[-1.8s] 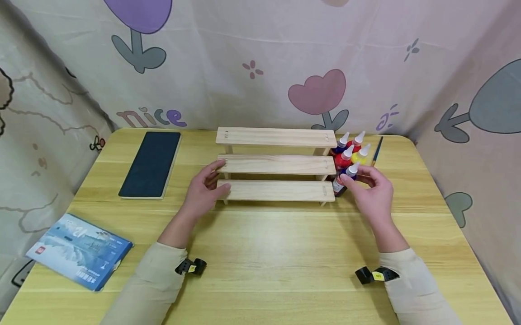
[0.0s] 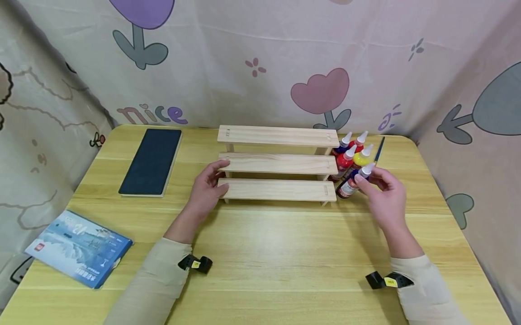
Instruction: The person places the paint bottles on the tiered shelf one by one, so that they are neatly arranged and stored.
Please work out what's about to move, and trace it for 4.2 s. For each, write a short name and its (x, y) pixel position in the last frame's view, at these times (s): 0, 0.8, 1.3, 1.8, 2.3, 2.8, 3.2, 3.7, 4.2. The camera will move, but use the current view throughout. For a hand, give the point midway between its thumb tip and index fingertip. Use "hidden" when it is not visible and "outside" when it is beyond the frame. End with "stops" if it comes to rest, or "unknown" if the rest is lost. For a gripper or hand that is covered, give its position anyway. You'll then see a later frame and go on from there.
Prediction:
blue paint bottle: (353, 182) (356, 170) (340, 156) (321, 144) (295, 131) (264, 119) (252, 114) (241, 115) (239, 114)
right hand: (359, 174) (364, 159) (347, 144) (325, 132) (295, 118) (259, 103) (246, 97) (231, 98) (228, 98)

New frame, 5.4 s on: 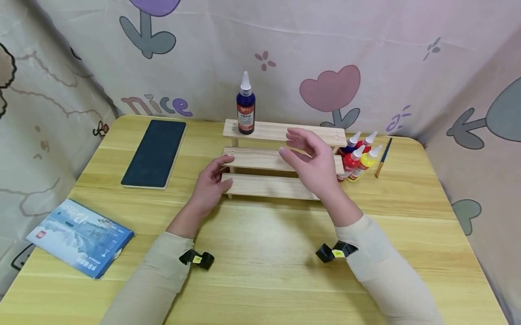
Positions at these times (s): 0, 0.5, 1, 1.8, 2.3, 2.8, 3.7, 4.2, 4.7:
yellow paint bottle: (364, 163) (364, 163) (364, 163) (364, 163) (366, 164) (366, 164) (367, 166) (369, 170) (379, 167)
right hand: (281, 140) (314, 169) (358, 182) (376, 162) (370, 153) (366, 154) (368, 159) (374, 159) (387, 157)

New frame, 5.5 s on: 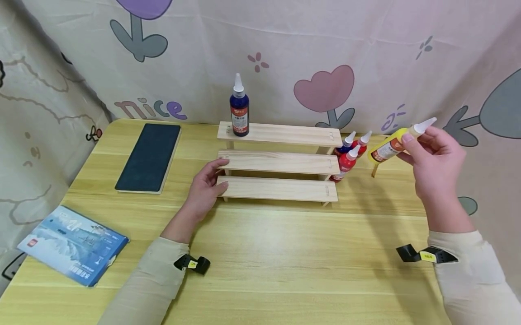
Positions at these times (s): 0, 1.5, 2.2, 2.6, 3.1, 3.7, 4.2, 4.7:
yellow paint bottle: (394, 145) (340, 111) (331, 117) stops
right hand: (409, 131) (347, 90) (333, 98) (331, 98) (354, 106) (361, 147) (347, 157) (348, 160)

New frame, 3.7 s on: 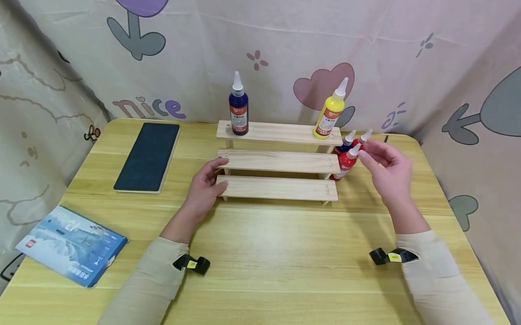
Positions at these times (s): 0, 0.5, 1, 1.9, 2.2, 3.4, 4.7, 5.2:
red paint bottle: (346, 162) (345, 163) (346, 165) (360, 167) (365, 163) (307, 143) (247, 141) (241, 143)
right hand: (362, 146) (348, 155) (348, 159) (368, 157) (376, 150) (313, 128) (242, 124) (231, 127)

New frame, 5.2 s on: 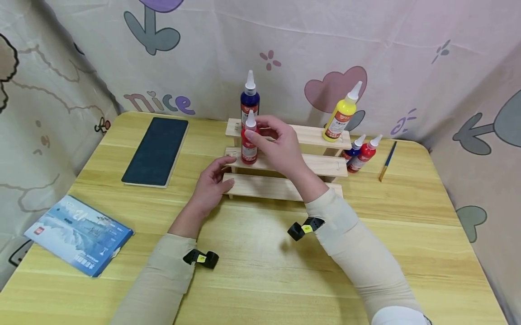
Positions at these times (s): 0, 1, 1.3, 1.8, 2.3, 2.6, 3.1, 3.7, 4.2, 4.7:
red paint bottle: (363, 155) (363, 155) (363, 155) (363, 155) (363, 155) (363, 155) (364, 154) (364, 155) (368, 158) (373, 160)
right hand: (243, 126) (264, 143) (299, 159) (355, 163) (387, 148) (379, 142) (369, 142) (364, 145) (372, 147) (379, 149)

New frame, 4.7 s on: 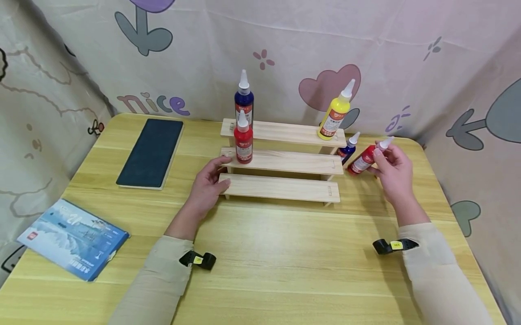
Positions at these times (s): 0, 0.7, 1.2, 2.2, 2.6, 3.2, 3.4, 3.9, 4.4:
red paint bottle: (367, 158) (374, 159) (368, 155) (335, 148) (331, 149) stops
right hand: (373, 146) (383, 146) (378, 142) (340, 135) (334, 136) (341, 134) (359, 133) (360, 138) (349, 141)

